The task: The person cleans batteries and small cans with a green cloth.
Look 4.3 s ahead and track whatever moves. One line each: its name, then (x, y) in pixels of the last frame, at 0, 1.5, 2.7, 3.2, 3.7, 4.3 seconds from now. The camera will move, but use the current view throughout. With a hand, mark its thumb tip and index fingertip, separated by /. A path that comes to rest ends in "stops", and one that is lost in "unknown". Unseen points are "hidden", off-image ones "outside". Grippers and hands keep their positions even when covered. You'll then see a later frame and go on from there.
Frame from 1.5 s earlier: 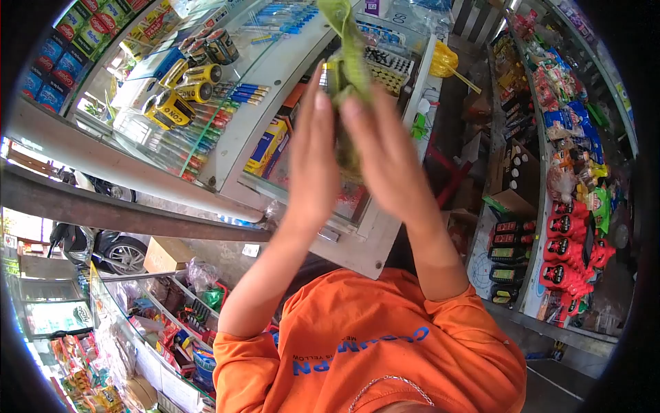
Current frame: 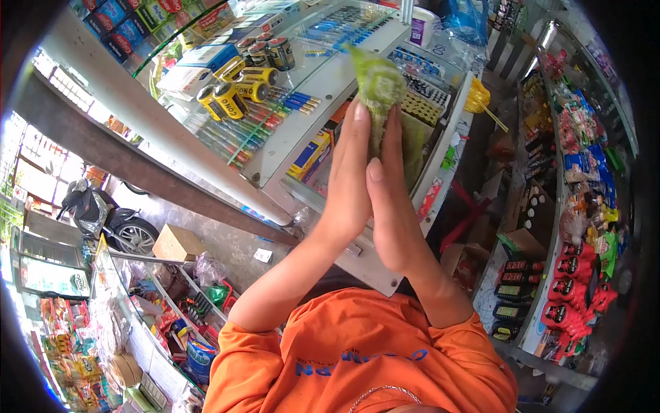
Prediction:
green cloth: (382, 93) (371, 104) (378, 178) stops
bunch of small yellow batteries: hidden hidden (415, 100) (399, 102) hidden hidden
left hand: (357, 112)/(379, 92) (356, 115)/(369, 100) (372, 127)/(357, 103) (374, 135)/(358, 106) (374, 139)/(361, 114) (372, 147)/(368, 132)
right hand: (372, 162)/(391, 107) (370, 117)/(382, 94) (416, 103)/(419, 91) (409, 106)/(402, 96) (345, 77)/(339, 65) (292, 86)/(293, 68)

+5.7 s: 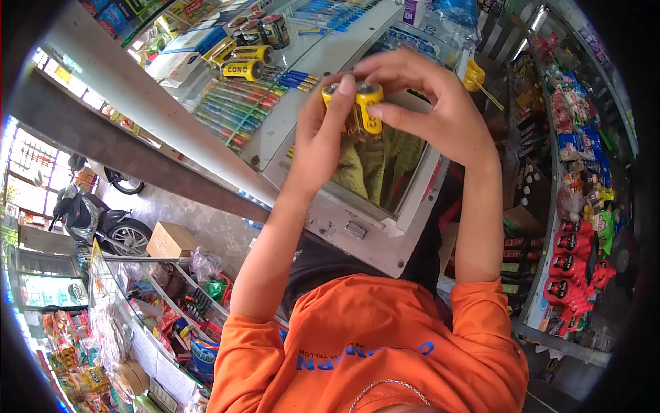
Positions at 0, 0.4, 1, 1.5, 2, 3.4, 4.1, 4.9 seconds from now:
green cloth: (376, 165) (370, 161) (441, 52) (440, 26) (428, 51) (394, 22) (387, 54) (379, 20)
pair of large yellow batteries: (354, 107) (337, 92) (410, 79) (418, 89) (389, 67) (358, 84) (340, 93) (345, 74)
left hand: (340, 78)/(363, 78) (327, 71)/(338, 74) (412, 105)/(390, 43) (423, 106)/(407, 49) (392, 73)/(384, 48) (321, 33)/(364, 28) (325, 49)/(370, 46) (333, 41)/(359, 46)
right hand: (375, 111)/(366, 71) (388, 153)/(392, 132) (442, 98)/(439, 45) (449, 64)/(432, 32) (416, 104)/(421, 60) (411, 94)/(404, 44) (350, 127)/(394, 45) (379, 84)/(387, 7)

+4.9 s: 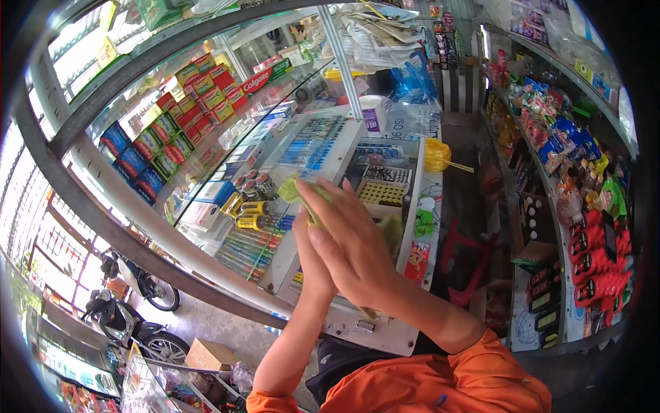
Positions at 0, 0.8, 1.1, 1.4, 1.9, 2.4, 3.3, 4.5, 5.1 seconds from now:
green cloth: (304, 196) (340, 295) (332, 247) (338, 246) (344, 247) (331, 258) (367, 282) stops
pair of large yellow batteries: (311, 220) (317, 244) (319, 245) (321, 246) (324, 248) (338, 227) (357, 196) hidden (327, 223)
pair of large yellow batteries: (252, 215) (252, 215) (252, 215) (252, 215) (252, 215) (252, 215) (252, 215) (251, 216) (317, 240)
left hand: (292, 207)/(314, 198) (321, 229)/(337, 213) (322, 223)/(330, 203) (315, 218)/(340, 204) (310, 210)/(337, 198) (310, 213)/(329, 197) (338, 222)/(331, 210) (344, 245)/(341, 234) (286, 234)/(328, 226)
right hand: (311, 238)/(308, 183) (309, 256)/(299, 208) (308, 263)/(293, 219) (312, 255)/(302, 210) (324, 265)/(315, 203) (320, 265)/(313, 208) (354, 207)/(358, 182) (254, 233)/(259, 199) (319, 259)/(299, 222)

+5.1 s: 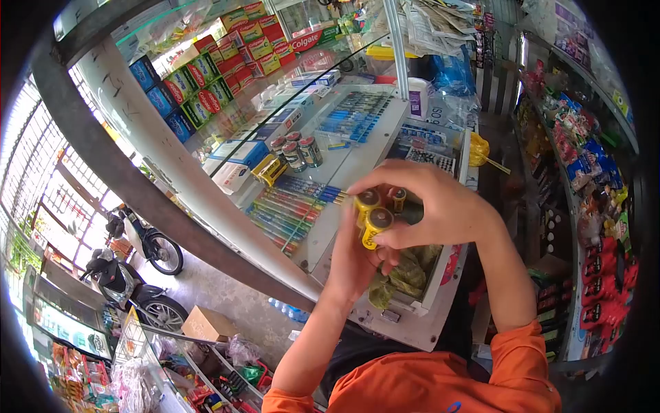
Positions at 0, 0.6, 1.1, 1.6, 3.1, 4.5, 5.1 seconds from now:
green cloth: (407, 274) (406, 229) (415, 214) (414, 219) (384, 219) (508, 270) (508, 225)
pair of large yellow batteries: (373, 217) (353, 213) (360, 197) (369, 213) hidden (585, 301) (523, 225)
left hand: (338, 206)/(381, 204) (354, 209)/(345, 186) (340, 207)/(350, 170) (347, 214)/(359, 178) (361, 235)/(345, 205) (272, 403)/(356, 368) (311, 301)/(364, 277)
right hand: (383, 239)/(364, 194) (426, 201)/(423, 194) (378, 295)/(377, 212) (389, 278)/(392, 205) (379, 244)/(396, 192) (576, 266)/(566, 245) (468, 162)/(457, 135)

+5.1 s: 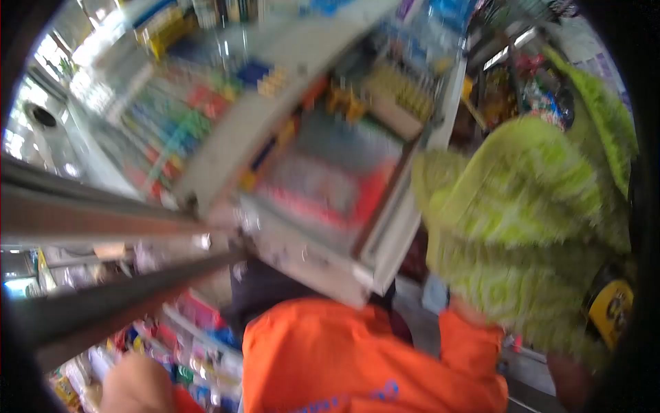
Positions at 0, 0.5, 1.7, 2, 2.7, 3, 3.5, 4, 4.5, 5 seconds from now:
green cloth: (526, 222) (489, 239) (433, 223) (419, 244) (403, 224) (387, 246) stops
pair of large yellow batteries: (610, 308) (571, 274) (477, 226) (344, 188) (203, 170) (350, 168) (393, 117) (380, 120) stops
pair of large yellow batteries: (165, 29) (165, 29) (165, 29) (165, 29) (165, 29) (165, 29) (165, 29) (165, 29) (165, 29) (165, 44)
left hand: outside/(334, 302) (312, 369)/(315, 302) (382, 315)/(340, 264) (384, 227)/(386, 145) (157, 123)/(274, 72) (240, 137)/(339, 95) (363, 172)/(359, 145) (363, 174)/(355, 156) (368, 171)/(356, 157) (353, 188)/(340, 157)
right hand: (564, 136)/(536, 77) (482, 163)/(461, 116) (536, 232)/(507, 178) (417, 268)/(464, 171) (336, 276)/(340, 203) (376, 240)/(432, 146) (407, 133)/(413, 106) (348, 47)/(366, 6) outside (168, 64)/(153, 49)

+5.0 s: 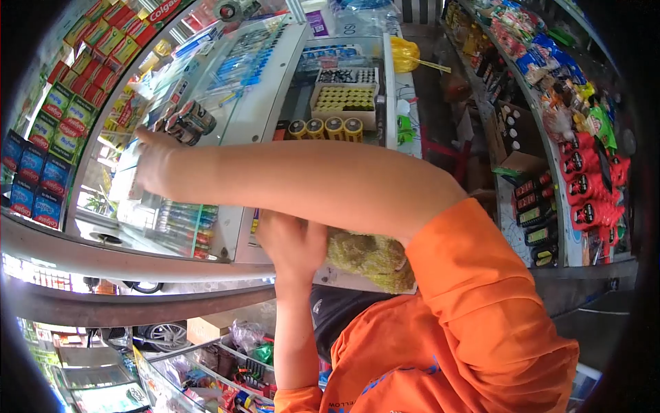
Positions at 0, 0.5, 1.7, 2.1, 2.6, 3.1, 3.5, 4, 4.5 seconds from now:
green cloth: (371, 258) (371, 258) (371, 193) (357, 136) (341, 161) (337, 152) (304, 152) (299, 139) (286, 143)
pair of large yellow batteries: (164, 173) (169, 198) (284, 174) (337, 171) (328, 174) (318, 177) hidden hidden hidden
left hand: (319, 199)/(303, 182) (317, 187)/(306, 177) (256, 197)/(268, 161) (346, 221)/(316, 145) (337, 253)/(321, 154) (316, 258)/(302, 151) (261, 248)/(292, 159) (217, 230)/(271, 155) (203, 210)/(266, 148)
right hand: (175, 181)/(161, 176) (199, 210)/(156, 182) (399, 153)/(383, 158) (370, 234)/(356, 118) (356, 203)/(346, 110) (332, 210)/(337, 108) (292, 218)/(297, 107) (278, 198)/(280, 102) (281, 201)/(286, 99)

